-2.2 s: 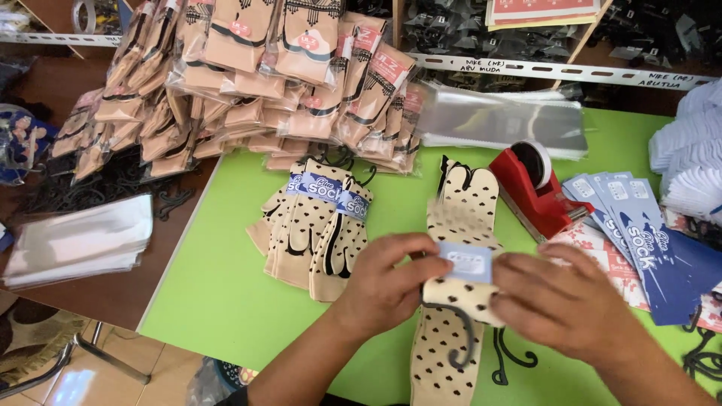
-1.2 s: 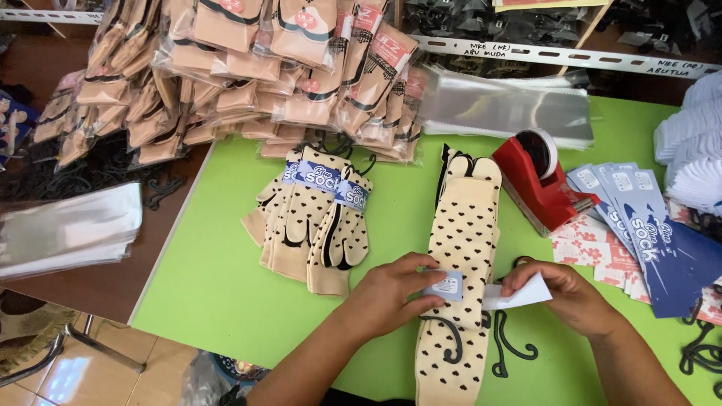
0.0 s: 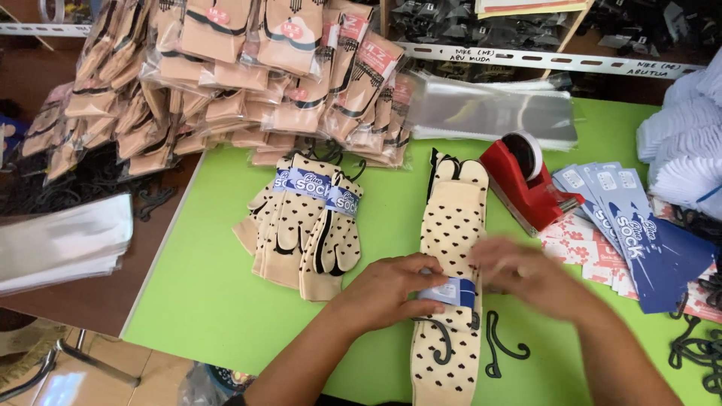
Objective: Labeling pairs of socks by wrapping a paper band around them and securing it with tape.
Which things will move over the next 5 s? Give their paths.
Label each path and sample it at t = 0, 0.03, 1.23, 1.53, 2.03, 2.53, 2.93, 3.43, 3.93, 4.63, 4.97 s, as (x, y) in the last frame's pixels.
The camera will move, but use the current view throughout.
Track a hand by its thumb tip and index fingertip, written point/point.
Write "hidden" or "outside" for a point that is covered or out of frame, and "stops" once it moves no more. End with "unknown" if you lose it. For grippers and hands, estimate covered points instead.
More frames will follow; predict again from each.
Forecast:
cream heart-print sock pair: (452, 254) (452, 254) (453, 252) (453, 254) (452, 245) (323, 223) (321, 232) stops
cream heart-print sock pair: (444, 374) (444, 374) (444, 374) (444, 374) (444, 374) (444, 374) (473, 264) (448, 312) (449, 313) (461, 325) (462, 327)
blue paper sock band: (450, 292) (449, 292) (451, 287) (448, 291) (448, 220) (336, 191) (346, 192) stops
black plastic hanger hook: (442, 338) (441, 338) (446, 337) (445, 341) (403, 251) (364, 168) stops
black plastic hanger hook: (501, 344) (501, 344) (501, 344) (501, 344) (501, 344) (501, 344) (501, 344) (515, 335) (526, 327) (491, 264) (491, 264)
left hand: (439, 309)/(446, 279) (439, 308)/(446, 280) (444, 300)/(450, 275) (442, 302)/(449, 274) (409, 253)/(408, 207) (329, 234)/(332, 201) (457, 247)/(445, 206) (423, 256)/(449, 221) (451, 248)/(434, 235) (489, 287)/(482, 264) (490, 289)/(481, 269)
right hand: (484, 276)/(470, 276) (506, 254)/(498, 248) (543, 259)/(540, 238) (460, 290)/(459, 238) (503, 220)/(486, 193) (478, 180)/(475, 172) (509, 159)/(518, 118) (459, 357)/(447, 340) (544, 340)/(539, 331) (500, 265)/(487, 258) (498, 270)/(490, 268)

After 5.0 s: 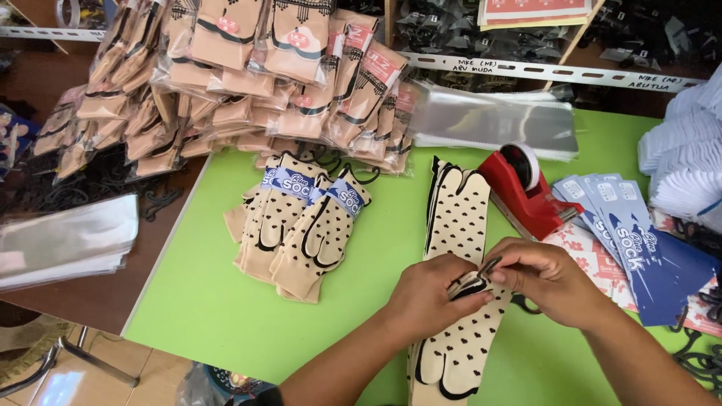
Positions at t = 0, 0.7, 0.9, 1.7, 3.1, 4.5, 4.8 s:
cream heart-print sock pair: (457, 333) (448, 321) (449, 316) (448, 313) (453, 262) (450, 269) (355, 227)
blue paper sock band: (643, 242) (632, 245) (640, 251) (457, 278) (450, 295) (440, 279) (356, 194)
black plastic hanger hook: (486, 271) (466, 235) (466, 235) (463, 236) (446, 343) (444, 331) (395, 249)
left hand: (486, 295)/(478, 275) (464, 311)/(467, 269) (449, 303)/(449, 263) (434, 282)/(423, 272) (439, 309)/(447, 284) (406, 260)/(437, 257) (350, 223)/(344, 208)
right hand: (494, 277)/(486, 274) (632, 223)/(645, 219) (639, 242)/(623, 250) (476, 288)/(483, 249) (472, 297)/(462, 287) (486, 300)/(460, 276) (472, 187)/(467, 167)

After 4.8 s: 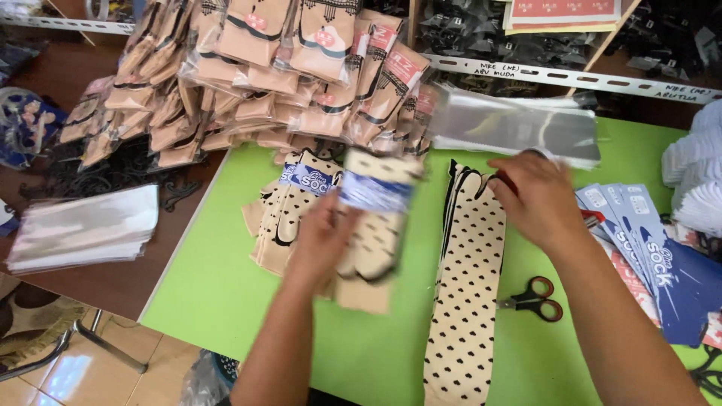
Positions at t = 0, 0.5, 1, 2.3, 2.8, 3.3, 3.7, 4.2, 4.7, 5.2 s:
cream heart-print sock pair: (372, 226) (337, 222) stops
cream heart-print sock pair: (466, 288) (478, 273) (459, 313) (461, 316) (462, 317) (463, 305) (461, 305) (460, 311) (471, 325) (470, 321)
blue paper sock band: (375, 193) (341, 187) stops
red and black scissors: (530, 300) (530, 300) (530, 300) (577, 303) (576, 272) stops
black plastic hanger hook: (412, 249) (355, 147) stops
black plastic hanger hook: hidden hidden hidden hidden hidden hidden hidden (610, 303) (607, 270) (502, 245)
bunch of black plastic hooks: hidden hidden (705, 363) (705, 363) (645, 345) (641, 315) (642, 318) (646, 323) (655, 319) (655, 319)
left hand: (369, 222)/(363, 207) (458, 262)/(430, 209) (438, 258)/(459, 225) (429, 257)/(438, 249) (448, 273)/(442, 271) (451, 273)/(438, 278) (447, 271)/(437, 277) (464, 252)/(453, 242) (492, 284)/(481, 272) (504, 275)/(487, 265)
right hand: (491, 190)/(487, 170) (522, 177)/(523, 161) (462, 382)/(445, 356) (562, 309)/(574, 302) (662, 337)/(660, 321) (670, 312)/(662, 293) (682, 329)/(666, 305) (588, 339)/(585, 318) (606, 272)/(596, 264) (497, 255)/(494, 252)

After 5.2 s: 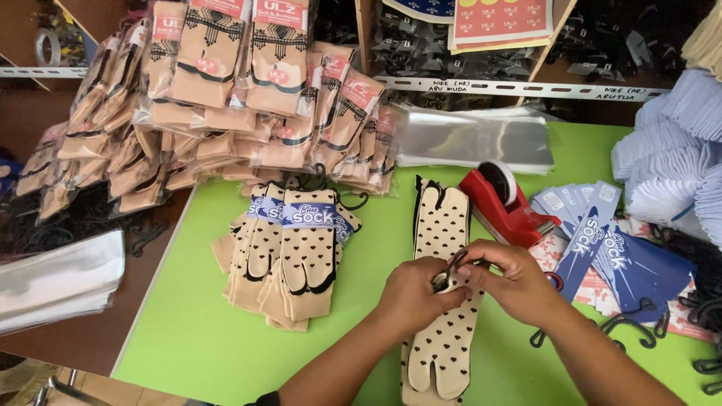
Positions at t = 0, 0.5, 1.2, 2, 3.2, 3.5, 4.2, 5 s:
cream heart-print sock pair: (442, 338) (440, 337) (432, 317) (432, 314) (437, 322) (437, 321) (438, 266) (437, 268)
blue paper sock band: (587, 239) (587, 239) (587, 239) (596, 234) (445, 284) (447, 282) (437, 299) (436, 301)
black plastic hanger hook: (451, 271) (440, 274) (433, 237) (433, 237) (433, 237) (448, 238) (414, 335) (422, 341)
left hand: (468, 291)/(453, 281) (468, 299)/(453, 282) (448, 295)/(448, 256) (416, 290)/(391, 255) (401, 272)/(411, 270) (425, 281)/(416, 274) (403, 300)/(426, 294) (424, 312)/(432, 292)
right hand: (459, 272)/(456, 269) (459, 274)/(452, 273) (462, 321)/(458, 315) (581, 217)/(600, 212) (482, 294)/(471, 282) (461, 292)/(476, 253) (482, 319)/(466, 304) (505, 259)/(510, 232)

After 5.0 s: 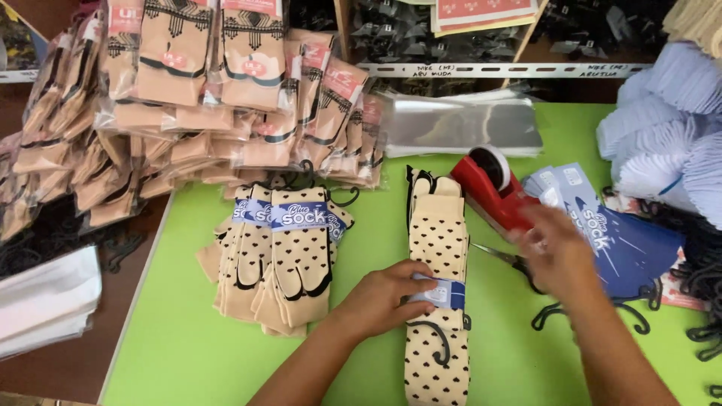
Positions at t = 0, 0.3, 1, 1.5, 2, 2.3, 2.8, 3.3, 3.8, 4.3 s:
cream heart-print sock pair: (438, 259) (439, 258) (438, 258) (442, 269) (272, 234) stops
cream heart-print sock pair: (437, 374) (437, 374) (437, 374) (437, 374) (437, 374) (437, 374) (435, 263) (440, 284) (439, 322) (440, 334)
blue paper sock band: (440, 293) (442, 293) (442, 292) (434, 276) (274, 200) stops
black plastic hanger hook: (438, 342) (444, 345) (441, 342) (447, 330) (336, 204) (289, 152) stops
left hand: (430, 306)/(436, 284) (434, 306)/(440, 282) (432, 307)/(437, 281) (403, 276)/(426, 260) (273, 228)/(252, 206) (427, 259)/(430, 244) (477, 329)/(475, 290) (432, 248)/(411, 221) (409, 267)/(437, 237) (459, 308)/(457, 270)
right hand: (507, 244)/(509, 217) (540, 204)/(545, 188) (507, 261)/(498, 247) (475, 292)/(451, 272) (448, 187)/(447, 179) (449, 187)/(442, 176) (437, 193)/(435, 186) (479, 180)/(486, 144) (451, 389)/(441, 373) (536, 325)/(523, 311)

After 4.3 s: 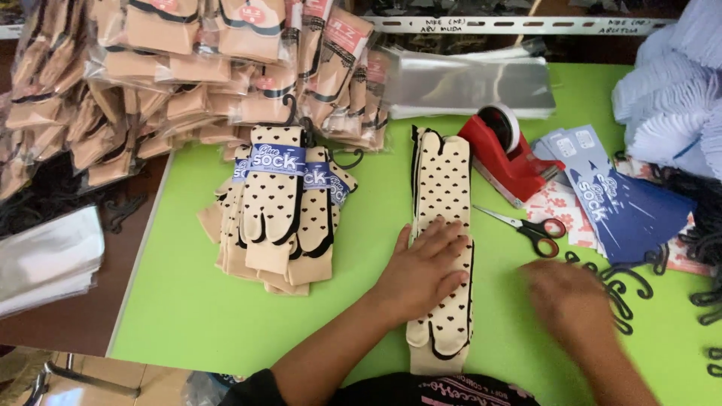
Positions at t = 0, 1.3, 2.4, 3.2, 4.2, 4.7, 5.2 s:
cream heart-print sock pair: (442, 293) (454, 317) (448, 287) (451, 287) (450, 228) stops
blue paper sock band: (596, 195) (596, 195) (613, 198) (453, 245) (449, 255) (450, 261) (455, 266)
black plastic hanger hook: hidden (482, 253) (461, 205) (461, 205) (446, 299) (455, 309) (457, 310)
left hand: (461, 270)/(461, 234) (483, 285)/(473, 263) (456, 286)/(459, 257) (418, 247)/(423, 239) (413, 268)/(435, 261) (438, 277)/(452, 251) (443, 280)/(450, 260)
right hand: (536, 290)/(524, 278) (490, 249)/(478, 245) (616, 181)/(625, 178) (483, 250)/(473, 237) (502, 270)/(485, 262) (462, 272)/(455, 252) (546, 165)/(541, 167)

